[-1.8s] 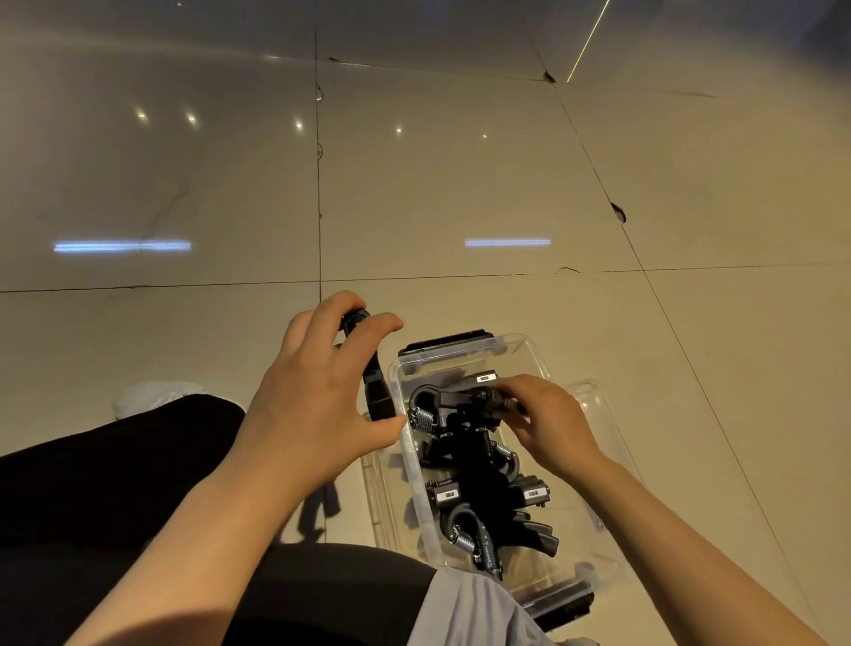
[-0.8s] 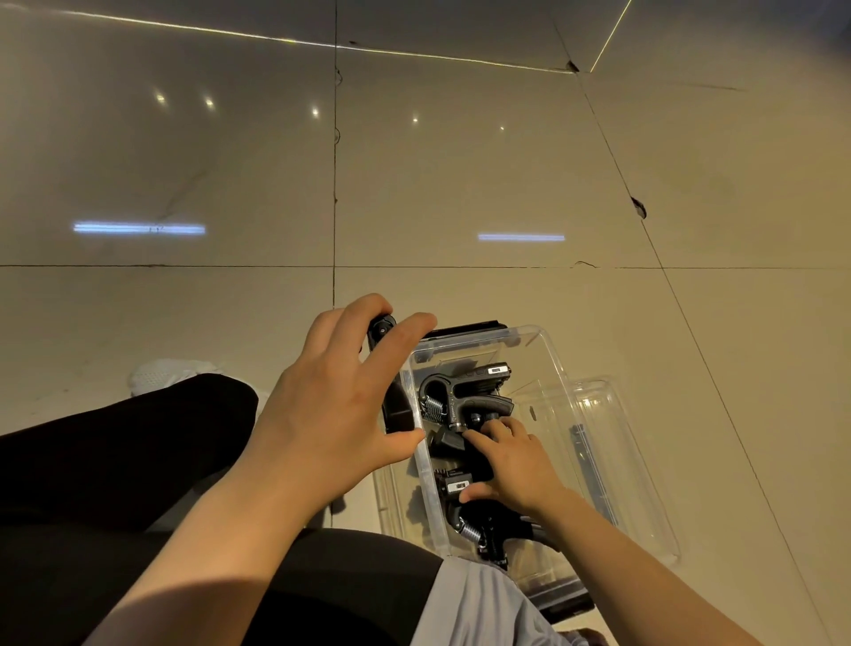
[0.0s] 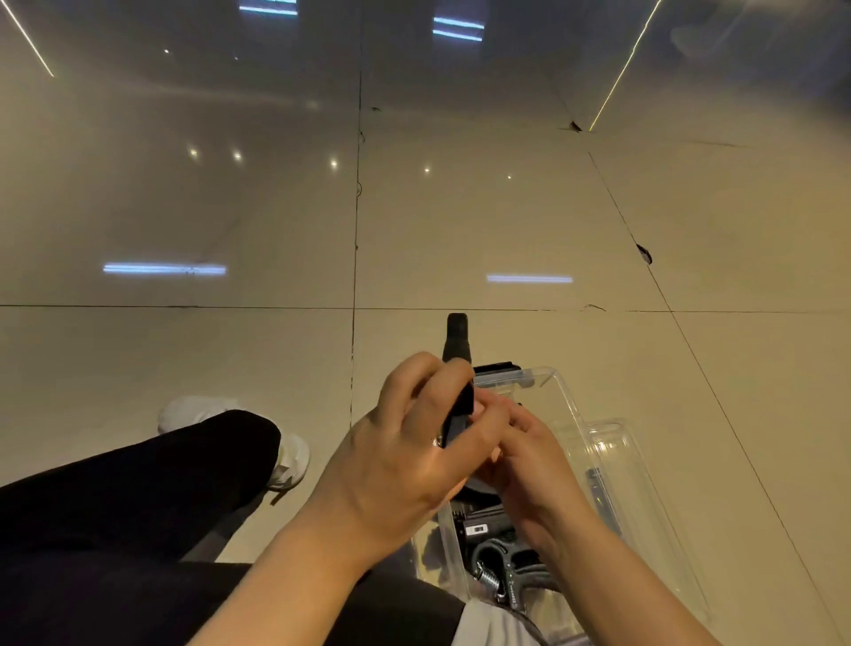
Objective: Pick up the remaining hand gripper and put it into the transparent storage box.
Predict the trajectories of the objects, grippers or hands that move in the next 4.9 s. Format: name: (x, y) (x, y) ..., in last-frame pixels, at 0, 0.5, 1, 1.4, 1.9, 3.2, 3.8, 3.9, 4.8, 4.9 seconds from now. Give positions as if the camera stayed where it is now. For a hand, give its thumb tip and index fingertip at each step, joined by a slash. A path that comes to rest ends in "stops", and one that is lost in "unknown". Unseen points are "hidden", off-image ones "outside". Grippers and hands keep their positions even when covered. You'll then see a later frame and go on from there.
black hand gripper: (457, 380) (477, 391) (442, 427) (457, 453) (504, 441) (504, 439) (480, 434) (480, 432) (480, 436) (472, 435)
left hand: (466, 436)/(493, 391) (491, 462)/(477, 382) (450, 486)/(442, 331) (442, 492)/(443, 358) (455, 412)/(481, 379) (466, 482)/(440, 380) (432, 461)/(424, 418) (427, 474)/(424, 439) (434, 449)/(436, 389) (425, 448)/(428, 401)
right hand: (463, 406)/(449, 396) (467, 427)/(489, 366) (507, 435)/(464, 365) (490, 450)/(443, 394) (500, 430)/(462, 433) (540, 468)/(531, 409) (520, 453)/(508, 404) (524, 451)/(503, 404) (525, 448)/(519, 410) (517, 449)/(510, 412)

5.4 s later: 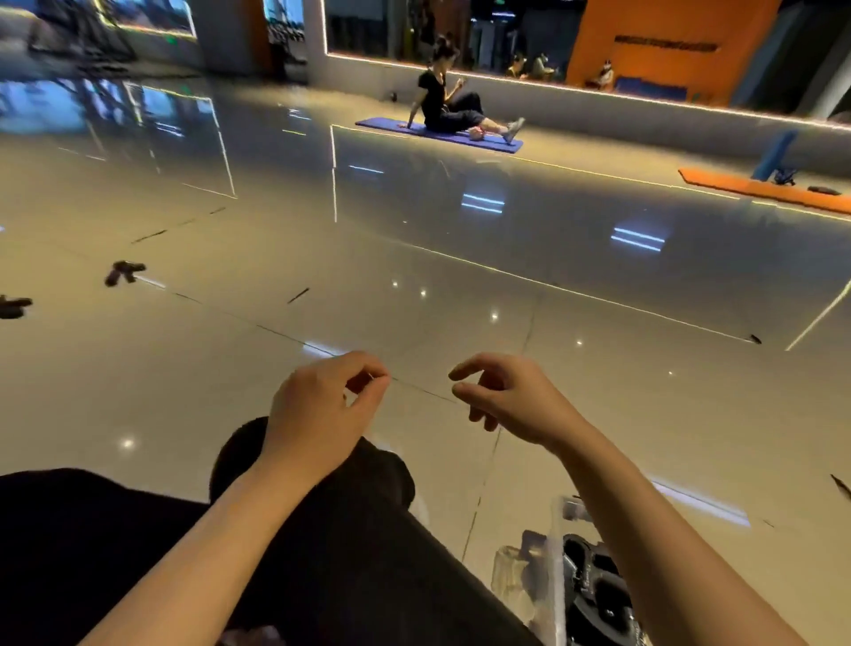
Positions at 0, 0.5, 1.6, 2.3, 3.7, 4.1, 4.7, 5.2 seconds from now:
black hand gripper: (11, 308) (11, 308) (11, 308) (11, 308) (46, 313) (46, 285) (38, 284) (62, 228)
black hand gripper: (125, 272) (125, 272) (125, 272) (125, 272) (128, 294) (129, 297) (146, 303) (166, 254)
left hand: (388, 379)/(392, 379) (128, 329)/(126, 328) outside outside (60, 311)/(55, 300) (62, 286)/(50, 268) (57, 287)/(37, 258) (89, 239)/(56, 192)
right hand: (454, 385)/(447, 375) (192, 365)/(192, 347) (70, 242)/(74, 229) (76, 270)/(89, 267) (120, 313)/(125, 308) (126, 310)/(135, 293) (129, 305)/(140, 299) (144, 265)/(167, 259)

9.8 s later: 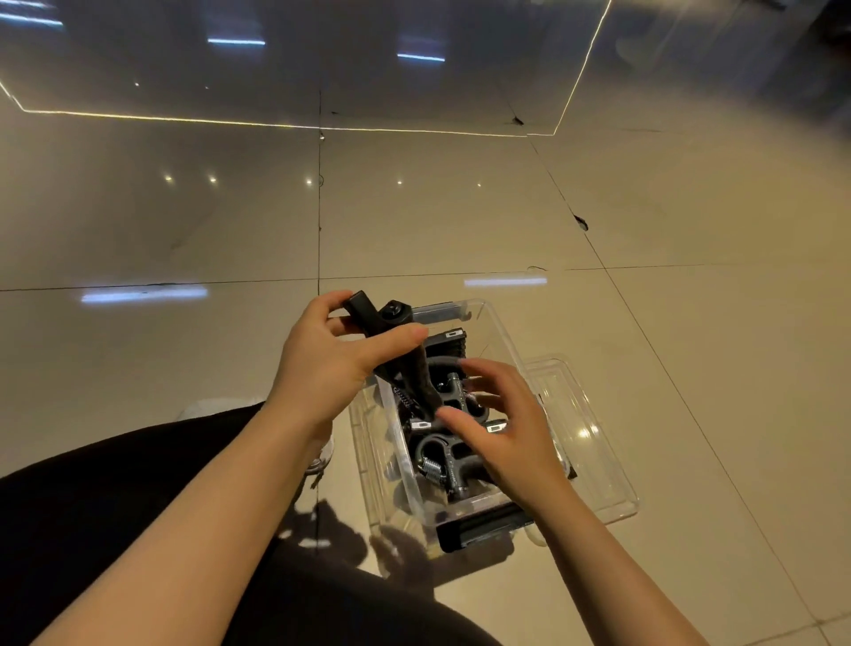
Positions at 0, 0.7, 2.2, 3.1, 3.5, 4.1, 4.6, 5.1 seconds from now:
black hand gripper: (399, 349) (431, 325) (406, 313) (401, 378) (418, 407) (418, 348) stops
left hand: (431, 333)/(364, 287) (398, 278)/(375, 294) (426, 339)/(379, 282) (415, 411)/(416, 311) (417, 433)/(427, 355) (342, 337)/(336, 305) (342, 319)/(348, 302) (355, 344)/(350, 312)
right hand: (441, 407)/(450, 364) (477, 353)/(476, 339) (465, 317)/(466, 303) (438, 437)/(437, 327) (454, 456)/(443, 374) (437, 353)/(427, 317) (449, 360)/(447, 330) (461, 371)/(452, 345)

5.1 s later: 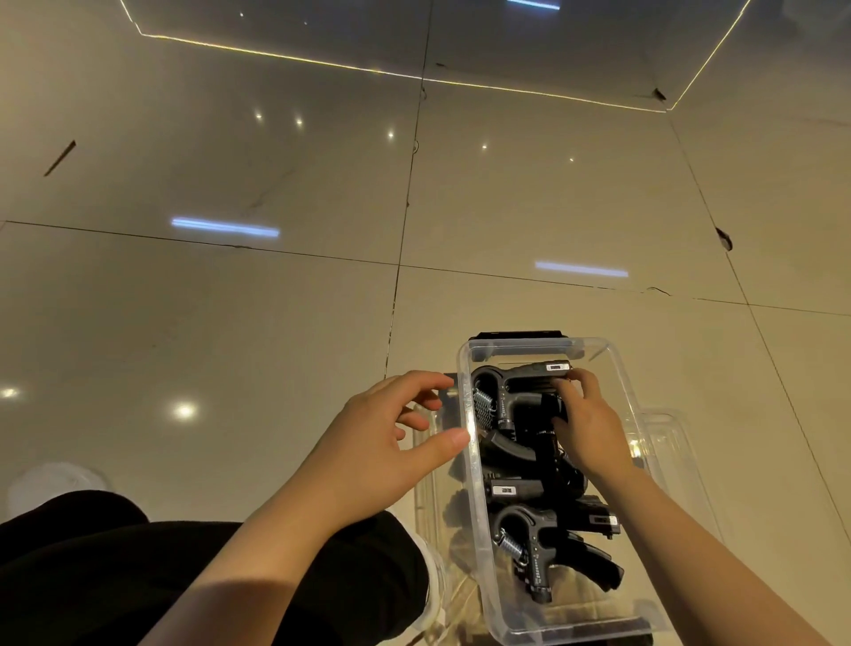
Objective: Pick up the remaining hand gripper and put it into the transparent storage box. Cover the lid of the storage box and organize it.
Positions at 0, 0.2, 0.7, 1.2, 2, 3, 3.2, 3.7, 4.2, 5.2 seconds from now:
black hand gripper: (513, 393) (512, 393) (529, 399) (537, 401) stops
clear lid with black handle: (662, 493) (662, 493) (662, 493) (662, 493) (662, 493) (662, 493) (662, 493) (681, 530) (689, 516) (710, 511)
left hand: (467, 431)/(464, 378) (461, 433)/(458, 379) (543, 446)/(539, 395) outside/(698, 615) outside/(689, 641) (588, 557)/(545, 508) (586, 553)/(541, 507) (581, 553)/(546, 505) stops
right hand: (562, 428)/(556, 391) (562, 427)/(554, 401) (562, 426)/(570, 398) outside/(704, 637) outside (630, 488)/(637, 450) (676, 523)/(682, 488) (640, 624)/(686, 566) (650, 599)/(689, 535) (741, 587)/(806, 535)

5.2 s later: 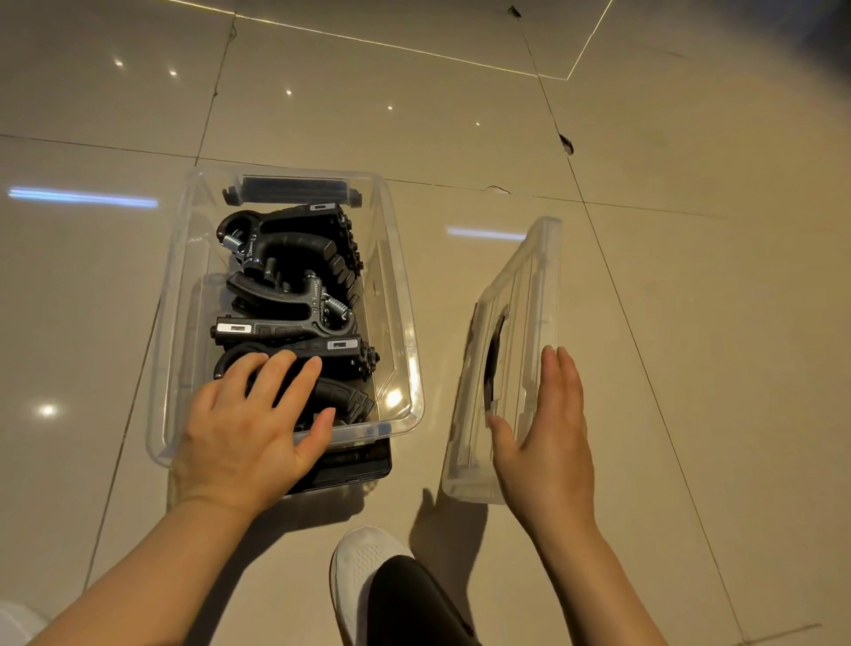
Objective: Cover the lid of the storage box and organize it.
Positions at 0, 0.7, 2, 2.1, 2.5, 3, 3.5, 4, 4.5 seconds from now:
clear lid with black handle: (503, 362) (498, 211) (302, 298) (303, 292) (332, 281) (336, 287) (323, 282) (317, 299) (313, 290)
transparent storage box: (289, 324) (289, 324) (289, 316) (294, 313) (324, 298) (328, 294) (320, 293) (313, 314) (309, 299)
left hand: (321, 400)/(301, 361) (308, 382)/(289, 306) (249, 318)/(226, 275) (255, 313)/(230, 274) (410, 345)/(387, 302) (272, 187)/(254, 142) (236, 251)/(177, 206) (305, 310)/(258, 250) (333, 322)/(314, 249)
right hand: (496, 410)/(549, 338) (611, 351)/(691, 157) (388, 337)/(391, 281) (399, 331)/(393, 270) (437, 248)/(446, 212) (368, 307)/(394, 276) (391, 276)/(386, 255) (391, 264)/(381, 244) (400, 282)/(407, 265)

